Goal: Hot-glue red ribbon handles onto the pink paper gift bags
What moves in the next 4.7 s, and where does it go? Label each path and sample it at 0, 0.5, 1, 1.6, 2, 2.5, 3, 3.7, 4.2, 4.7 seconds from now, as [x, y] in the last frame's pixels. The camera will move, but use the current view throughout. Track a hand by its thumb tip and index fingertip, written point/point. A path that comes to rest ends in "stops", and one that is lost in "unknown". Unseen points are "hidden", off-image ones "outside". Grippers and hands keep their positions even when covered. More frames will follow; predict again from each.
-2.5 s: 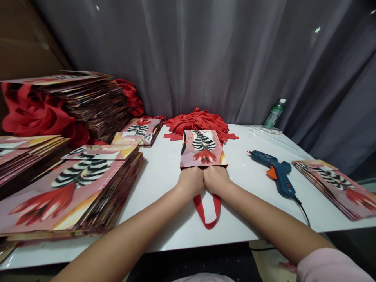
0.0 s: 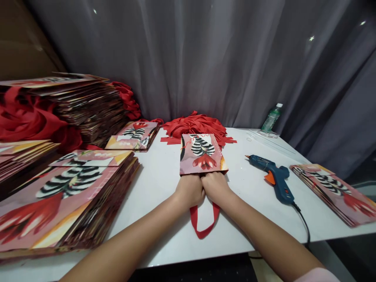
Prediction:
left hand: [204, 184]/[201, 180] [205, 184]/[199, 185] [205, 189]/[199, 184] [201, 184]/[198, 183] [198, 184]/[196, 180] [198, 189]/[191, 179] [200, 184]/[192, 180] [196, 185]/[190, 184] [205, 200]/[204, 202] [207, 197]/[198, 181]

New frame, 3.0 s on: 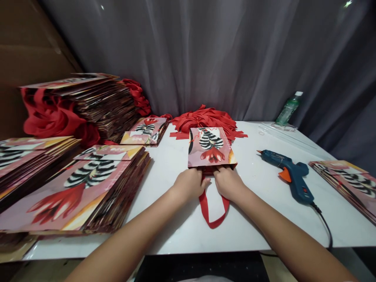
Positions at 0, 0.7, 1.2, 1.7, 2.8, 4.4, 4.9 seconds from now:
left hand: [208, 178]/[200, 175] [204, 179]/[198, 178] [213, 195]/[212, 196] [215, 192]/[206, 176] [203, 181]/[199, 180] [207, 181]/[207, 174] [206, 181]/[209, 175]
right hand: [216, 177]/[214, 175] [217, 176]/[213, 173] [216, 179]/[211, 175] [214, 180]/[208, 170] [208, 180]/[202, 171] [211, 176]/[208, 174] [209, 175]/[204, 166]

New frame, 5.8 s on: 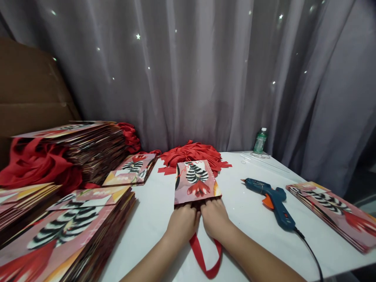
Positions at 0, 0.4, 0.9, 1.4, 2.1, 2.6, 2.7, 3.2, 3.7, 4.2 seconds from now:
pink paper gift bag: [197, 183] [197, 183] [197, 183] [190, 183] [162, 174] [173, 179] [167, 181] [166, 181] [171, 180] [175, 180]
red ribbon strip: hidden hidden hidden hidden [208, 185] [213, 184] [208, 190] [196, 213] [200, 211] [201, 211]
left hand: [197, 211]/[196, 214] [198, 212]/[201, 203] [193, 209]/[200, 199] [181, 204]/[187, 202] [171, 181]/[169, 179] [176, 185]/[181, 182] [173, 184]/[179, 184] [177, 184]/[182, 196] [181, 190]/[185, 186] [181, 190]/[187, 192]
right hand: [203, 212]/[202, 209] [202, 210]/[198, 201] [203, 212]/[198, 198] [200, 218]/[194, 215] [203, 197]/[200, 187] [215, 201]/[208, 203] [207, 210]/[203, 217] [202, 234]/[187, 241] [190, 224]/[198, 220] [193, 211]/[195, 215]

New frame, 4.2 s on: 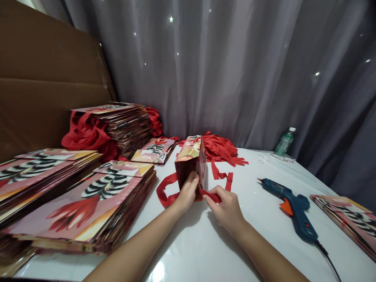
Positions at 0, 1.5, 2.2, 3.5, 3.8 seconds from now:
red ribbon strip: [215, 197] [215, 201] [214, 202] [227, 189] [214, 199]
left hand: [197, 173]/[202, 177] [200, 175]/[200, 182] [201, 174]/[202, 182] [205, 177]/[202, 186] [205, 178]/[203, 187]
right hand: [207, 195]/[209, 199] [211, 195]/[216, 210] [210, 196]/[214, 212] [212, 200]/[210, 210] [210, 195]/[212, 204]

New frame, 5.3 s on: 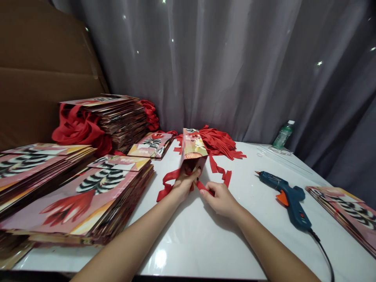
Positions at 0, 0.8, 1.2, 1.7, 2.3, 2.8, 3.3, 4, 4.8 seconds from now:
pink paper gift bag: [193, 153] [184, 150] [188, 152] [194, 155] [194, 157] [194, 158] [195, 159] [195, 159] [199, 159]
red ribbon strip: [206, 189] [246, 183] [245, 174] [207, 198] [208, 200] [208, 201] [209, 201] [209, 202] [213, 204]
left hand: [200, 167]/[193, 171] [193, 162]/[187, 167] unknown
right hand: [202, 191]/[210, 198] [308, 192]/[294, 196] [295, 164]/[293, 174] [208, 176]/[209, 180] [212, 181]/[216, 188] [211, 184]/[213, 191] [211, 184]/[214, 193] [211, 184]/[212, 193] [212, 184]/[220, 194]

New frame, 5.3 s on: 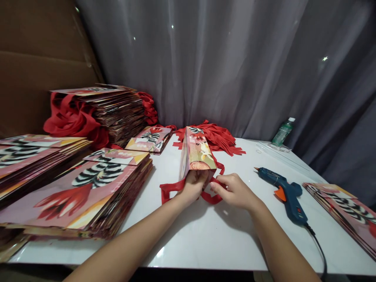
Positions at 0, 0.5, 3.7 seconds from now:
red ribbon strip: [213, 200] [212, 200] [206, 217]
left hand: [211, 167]/[206, 175] [211, 169]/[208, 172] [208, 180]/[207, 177]
right hand: [211, 183]/[220, 194] [213, 183]/[215, 194] [217, 178]/[219, 175]

